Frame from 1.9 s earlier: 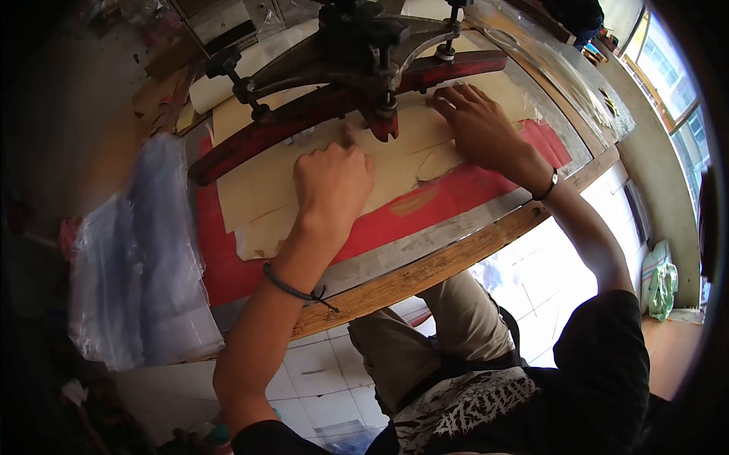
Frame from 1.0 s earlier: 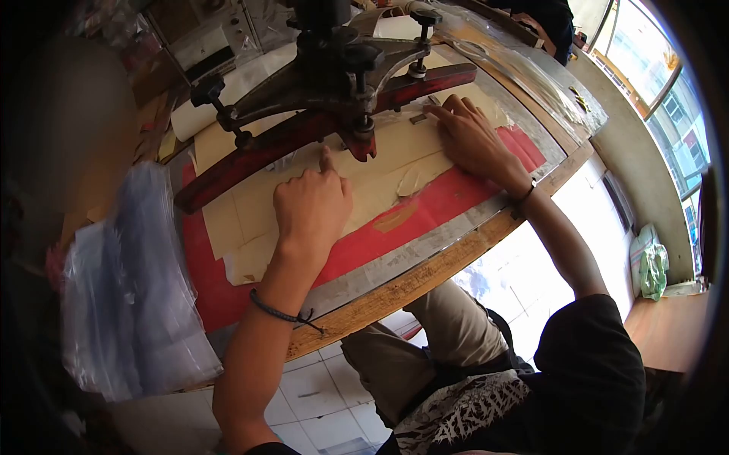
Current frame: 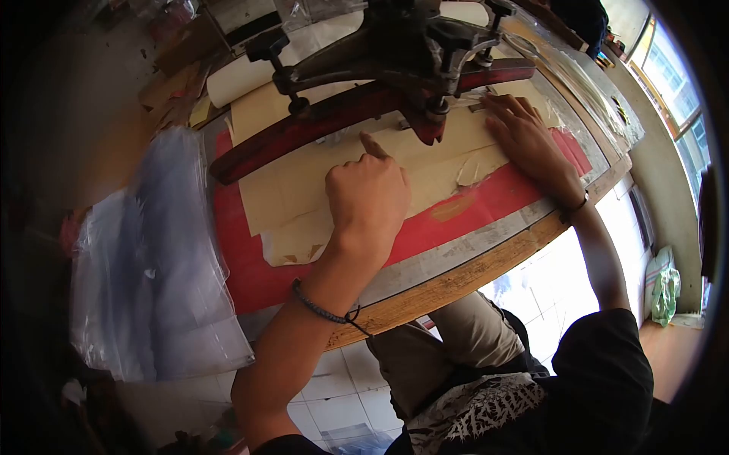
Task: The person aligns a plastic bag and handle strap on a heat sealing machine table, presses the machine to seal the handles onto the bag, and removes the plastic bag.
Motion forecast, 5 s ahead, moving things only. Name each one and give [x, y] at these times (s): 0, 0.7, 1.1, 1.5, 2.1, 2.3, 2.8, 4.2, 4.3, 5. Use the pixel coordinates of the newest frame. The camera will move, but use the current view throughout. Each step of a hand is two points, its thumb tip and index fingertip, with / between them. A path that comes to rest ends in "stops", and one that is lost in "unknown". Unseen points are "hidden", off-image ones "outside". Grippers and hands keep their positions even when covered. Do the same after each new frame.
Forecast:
left hand: [387, 168]/[364, 136] [368, 163]/[345, 156] [369, 167]/[353, 160] [371, 170]/[357, 139] [370, 168]/[354, 139] [367, 172]/[354, 138] [365, 171]/[354, 136] [372, 168]/[353, 140] [371, 168]/[353, 140] [368, 174]/[354, 141]

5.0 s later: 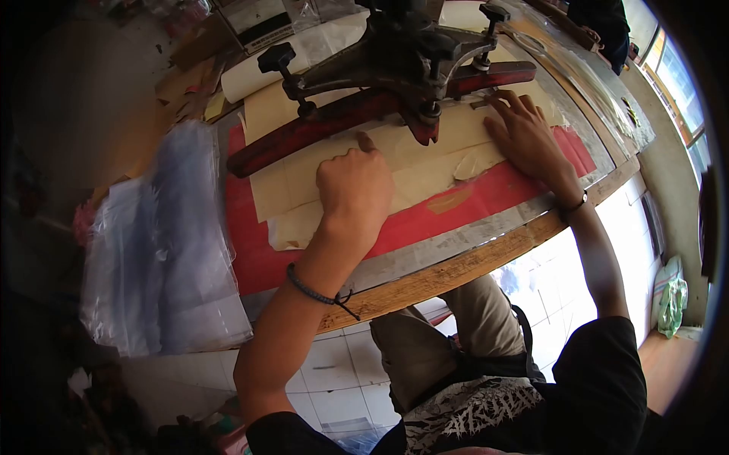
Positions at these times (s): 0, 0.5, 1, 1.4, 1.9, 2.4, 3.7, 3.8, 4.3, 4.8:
clear plastic handle strap: hidden hidden hidden hidden hidden hidden [604, 92] [602, 90] [608, 105] [477, 176]
left hand: [370, 167]/[357, 136] [352, 165]/[341, 162] [357, 175]/[335, 155] [410, 278]/[370, 237] [381, 299]/[378, 252] [379, 295]/[374, 253] [378, 295]/[373, 254] [378, 294]/[374, 254] [421, 322]/[410, 268] [438, 188]/[434, 190]
right hand: [491, 120]/[490, 98] [492, 122]/[492, 100] [512, 146]/[508, 117] [530, 234]/[542, 173] [546, 229]/[544, 185] [549, 230]/[549, 186] [609, 107]/[608, 106] [611, 107]/[611, 106] [630, 93]/[625, 77] [507, 167]/[502, 164]

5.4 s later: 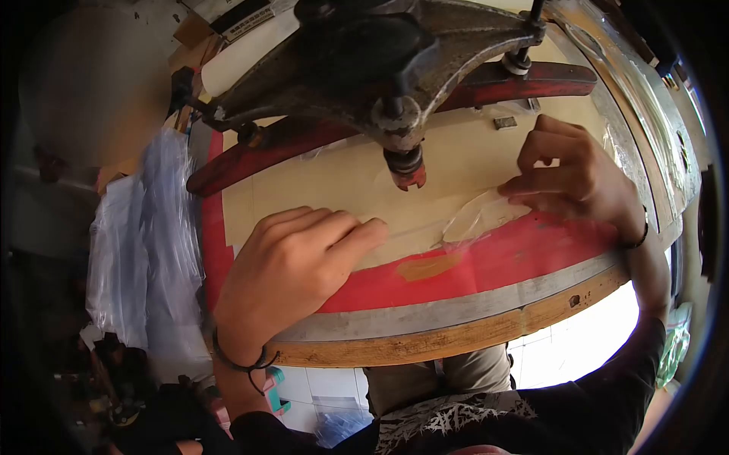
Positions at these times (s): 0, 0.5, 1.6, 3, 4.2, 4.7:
clear plastic handle strap: [442, 220] [440, 174] [434, 186] [439, 172] [439, 159] [435, 158]
left hand: [349, 248]/[370, 229] [348, 207]/[369, 185] [357, 189]/[369, 173] [362, 182]/[369, 169] stops
right hand: [521, 206]/[514, 190] [520, 162]/[511, 149] [514, 168]/[496, 155] [513, 154]/[497, 141] [505, 148]/[495, 132] [503, 145]/[491, 130]

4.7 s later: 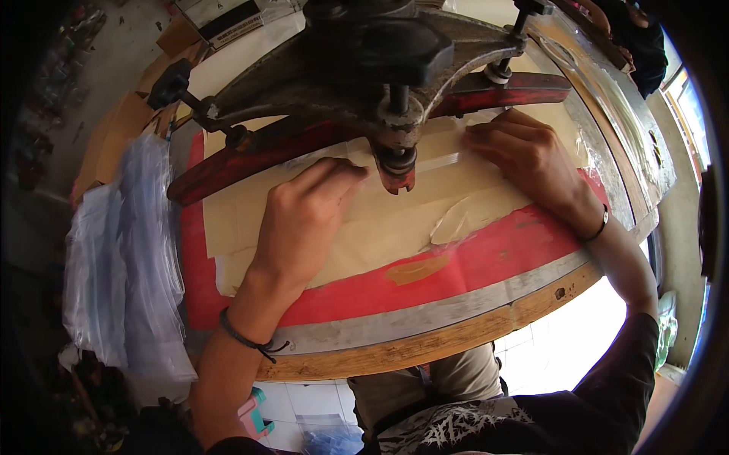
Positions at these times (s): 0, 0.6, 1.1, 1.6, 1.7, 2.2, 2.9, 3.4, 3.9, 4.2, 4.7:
clear plastic handle strap: [419, 165] [418, 171] [417, 168] [420, 164] [422, 165] [423, 164] [423, 164] [425, 166] [427, 185] stops
left hand: [351, 186]/[359, 173] [351, 184]/[359, 172] [350, 185]/[357, 174] [346, 189]/[358, 173] [343, 190]/[357, 173] [345, 189]/[358, 172] [345, 187]/[359, 172] [350, 190]/[360, 176] [369, 209]/[340, 220] [375, 262]/[315, 264] [344, 305]/[296, 301]
right hand: [482, 152]/[471, 137] [481, 154]/[471, 141] [482, 155]/[474, 142] [485, 152]/[476, 141] [485, 152]/[477, 141] [486, 151]/[478, 139] [485, 149]/[477, 139] [492, 147]/[477, 138] [501, 203]/[499, 205] [510, 224]/[501, 226] [522, 225]/[514, 223]

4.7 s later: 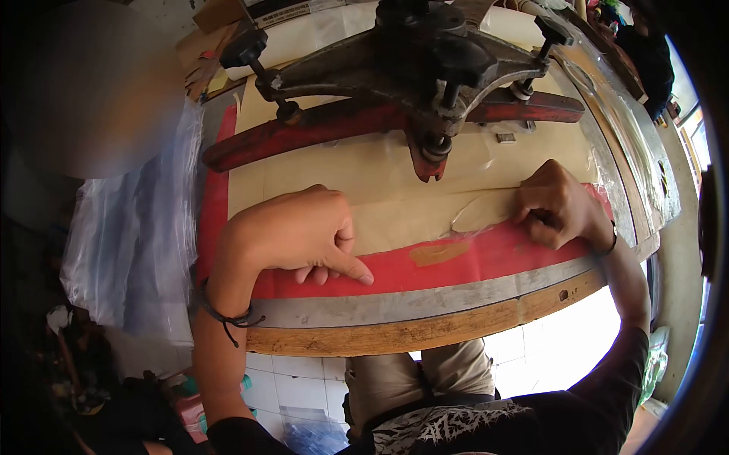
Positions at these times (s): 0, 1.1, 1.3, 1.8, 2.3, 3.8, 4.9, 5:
left hand: [365, 280]/[319, 271] [356, 291]/[326, 288] stops

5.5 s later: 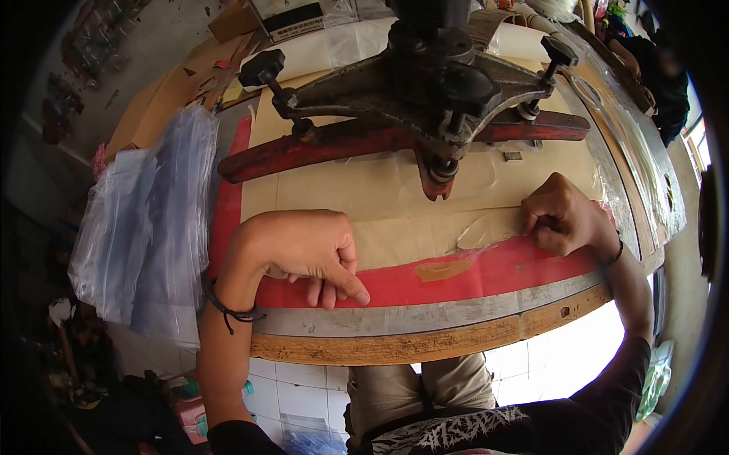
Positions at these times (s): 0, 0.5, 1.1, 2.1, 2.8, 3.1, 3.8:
clear plastic handle strap: [458, 196] [458, 196] [458, 196] [458, 196] [446, 204] [446, 202] [442, 197]
left hand: [365, 302]/[336, 299] [366, 301]/[336, 298] [364, 298]/[342, 283] [371, 191]/[384, 149] [356, 200]/[384, 147] stops
right hand: [543, 234]/[537, 232] [543, 232]/[536, 232] [540, 210]/[528, 209] [529, 175]/[508, 132] [518, 175]/[499, 139] [518, 173]/[500, 143] [511, 172]/[496, 144]

